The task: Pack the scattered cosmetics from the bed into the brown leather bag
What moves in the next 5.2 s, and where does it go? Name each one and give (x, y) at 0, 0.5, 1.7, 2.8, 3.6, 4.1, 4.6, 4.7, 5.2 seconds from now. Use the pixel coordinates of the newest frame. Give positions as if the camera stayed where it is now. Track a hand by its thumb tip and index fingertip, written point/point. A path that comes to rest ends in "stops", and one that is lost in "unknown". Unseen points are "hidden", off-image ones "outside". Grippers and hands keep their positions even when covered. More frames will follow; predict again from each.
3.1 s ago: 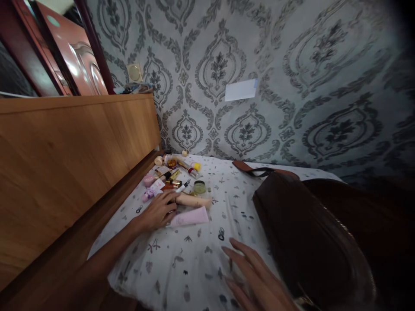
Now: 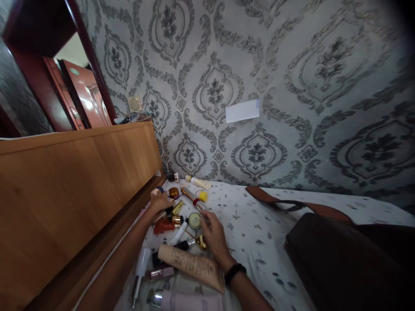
square gold compact: hidden hidden (211, 215) (234, 266) outside outside hidden hidden hidden
peach powder jar with blue lid: (156, 192) hidden (153, 203) stops
left hand: (175, 202)/(167, 198) (170, 199)/(166, 194) (180, 181)/(177, 178) (209, 236)/(210, 229) outside outside/(241, 277) outside/(259, 298) unknown
right hand: (201, 219)/(198, 213) (202, 217)/(199, 215) (213, 209)/(209, 210) (241, 276)/(237, 245) outside/(280, 293) outside/(283, 289) unknown

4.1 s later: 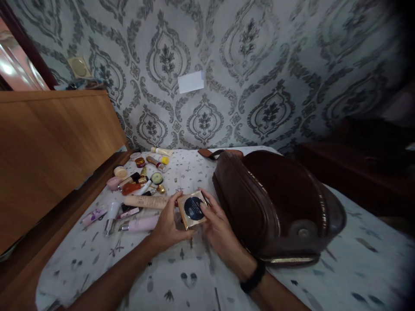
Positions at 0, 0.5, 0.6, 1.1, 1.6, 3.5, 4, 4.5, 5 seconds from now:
square gold compact: (192, 210) (208, 223) (223, 227) (331, 195) (276, 163) hidden (261, 181) stops
brown leather bag: (276, 205) (276, 205) (276, 205) (276, 205) (276, 205) (268, 210) (265, 207) stops
left hand: (195, 230)/(181, 193) (187, 242)/(182, 190) (192, 249)/(187, 188) (279, 222)/(237, 150) (272, 221)/(285, 204) (259, 220)/(277, 205) (260, 221)/(277, 203) (260, 220)/(280, 204) (249, 230)/(267, 209)
right hand: (202, 202)/(200, 189) (201, 253)/(201, 190) (221, 274)/(213, 191) (291, 232)/(284, 167) (258, 173)/(265, 162) unknown

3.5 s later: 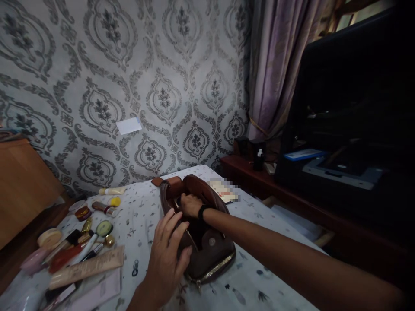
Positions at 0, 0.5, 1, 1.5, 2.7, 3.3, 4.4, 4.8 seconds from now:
brown leather bag: (196, 226) (195, 225) (197, 225) (195, 224) (181, 212) stops
left hand: (182, 242)/(188, 225) (183, 243)/(188, 223) (183, 242)/(190, 223) (178, 255)/(180, 232) (113, 251)/(113, 248) (75, 263)/(76, 262) (111, 211)/(111, 207) (117, 202)/(114, 198)

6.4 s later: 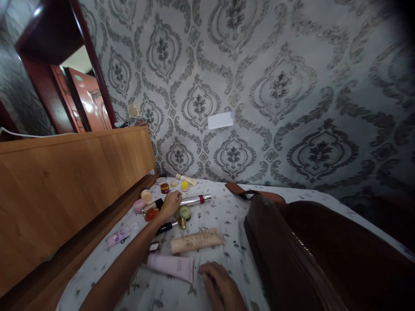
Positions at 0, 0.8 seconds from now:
left hand: (180, 198)/(181, 197) (153, 210)/(150, 214)

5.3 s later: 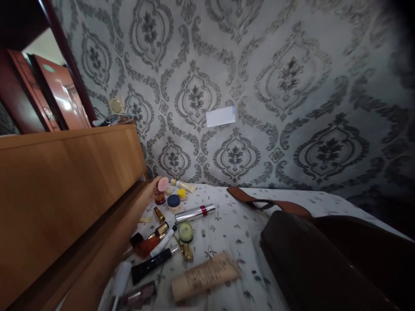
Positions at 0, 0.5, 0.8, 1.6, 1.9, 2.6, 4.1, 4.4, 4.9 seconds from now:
round pink compact: (163, 184) (175, 214) (200, 255) (224, 301) (227, 306) (230, 305) outside stops
left hand: (161, 175)/(164, 183) (164, 201)/(182, 213) (187, 232)/(209, 249) outside/(210, 260) outside/(218, 267) (206, 286)/(207, 255) (193, 281)/(190, 249) (178, 260)/(180, 248) (130, 274)/(133, 258)

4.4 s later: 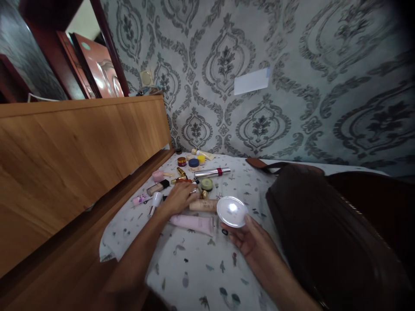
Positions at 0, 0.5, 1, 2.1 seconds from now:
round pink compact: (232, 212) (232, 212) (232, 213) (244, 213)
small rose-gold cosmetic case: (175, 208) (175, 208) (175, 208) (239, 213)
left hand: (198, 193)/(199, 188) (165, 196)/(166, 191) (164, 189)/(167, 189) (223, 200)/(227, 198)
right hand: (241, 214)/(234, 212) (242, 214)/(233, 211) (242, 214)/(233, 208) (241, 219)/(241, 208)

